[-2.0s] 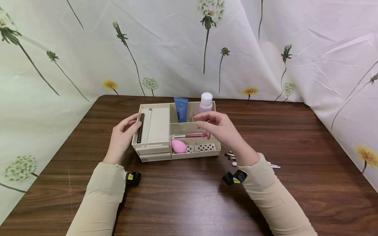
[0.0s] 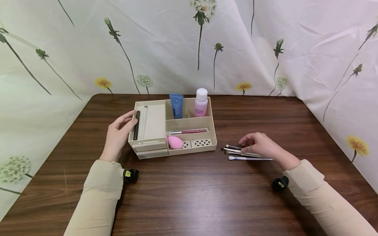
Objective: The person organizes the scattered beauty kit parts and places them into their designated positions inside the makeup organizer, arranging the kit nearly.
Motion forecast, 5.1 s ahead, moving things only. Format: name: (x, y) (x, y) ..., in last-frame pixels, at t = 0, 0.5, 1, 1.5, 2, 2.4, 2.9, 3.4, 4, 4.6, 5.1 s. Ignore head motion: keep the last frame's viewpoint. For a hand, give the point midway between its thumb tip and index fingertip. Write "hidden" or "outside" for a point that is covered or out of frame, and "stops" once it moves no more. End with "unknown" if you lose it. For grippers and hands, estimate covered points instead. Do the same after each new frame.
black-handled makeup brush: (240, 149) (242, 149) (243, 146) (239, 136) (227, 133) (216, 131) (203, 128) (188, 125) (171, 121) (164, 120) (163, 120)
right hand: (232, 148) (232, 150) (232, 147) (228, 136) (217, 132) (205, 126) (192, 123) (178, 119) (161, 114) (153, 114) (151, 114)

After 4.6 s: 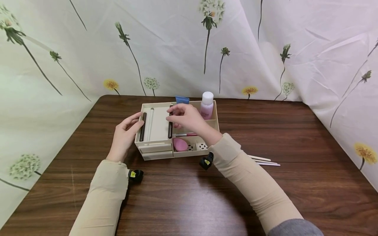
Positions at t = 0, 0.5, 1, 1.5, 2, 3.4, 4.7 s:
black-handled makeup brush: (171, 122) (169, 122) (162, 124) (152, 124) stops
right hand: (160, 116) (158, 116) (157, 116) (160, 118) (167, 122) (203, 129) (225, 137)

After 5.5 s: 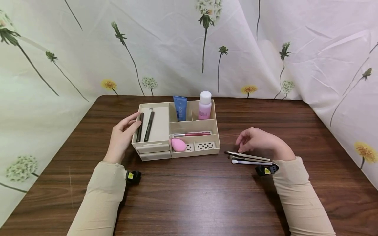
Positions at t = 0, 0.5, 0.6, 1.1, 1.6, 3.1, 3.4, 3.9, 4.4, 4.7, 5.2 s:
white-handled makeup brush: (247, 156) (247, 156) (247, 156) (247, 156) (247, 155) (241, 134) (238, 133) (235, 130) (227, 133) (222, 135) (213, 133)
right hand: (230, 148) (231, 155) (231, 155) (231, 156) (230, 154) (228, 121) (225, 122) (223, 119) (218, 122) (212, 124) (204, 122)

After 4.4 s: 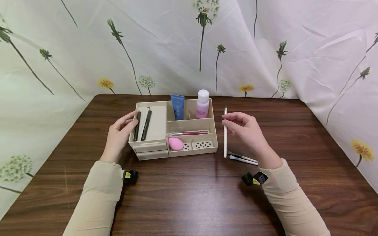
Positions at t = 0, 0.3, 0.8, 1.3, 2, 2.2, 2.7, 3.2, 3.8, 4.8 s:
white-handled makeup brush: (225, 132) (220, 134) (210, 132) (197, 129) (179, 126) (175, 124) (167, 122) (163, 120) (162, 120) (151, 122)
right hand: (215, 120) (210, 123) (201, 121) (187, 119) (168, 115) (164, 114) (156, 111) (153, 109) stops

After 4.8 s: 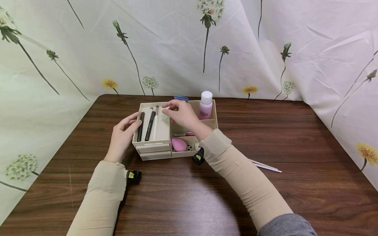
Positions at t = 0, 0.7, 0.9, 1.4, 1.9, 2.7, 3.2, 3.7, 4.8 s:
right hand: (155, 109) (158, 114) (160, 117) (167, 126) (179, 134) (205, 135) (216, 133) (224, 138) (234, 157)

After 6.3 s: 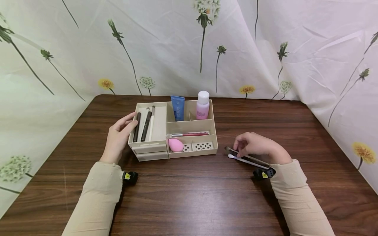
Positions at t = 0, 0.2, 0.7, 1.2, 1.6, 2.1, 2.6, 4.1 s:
slim beige makeup brush with brown bristles: (247, 157) (246, 152) (239, 142) (234, 141) (229, 141) (216, 141) (198, 136) (161, 120)
right hand: (230, 154) (227, 148) (223, 132) (219, 129) (215, 130) (203, 129) (187, 124) (152, 110)

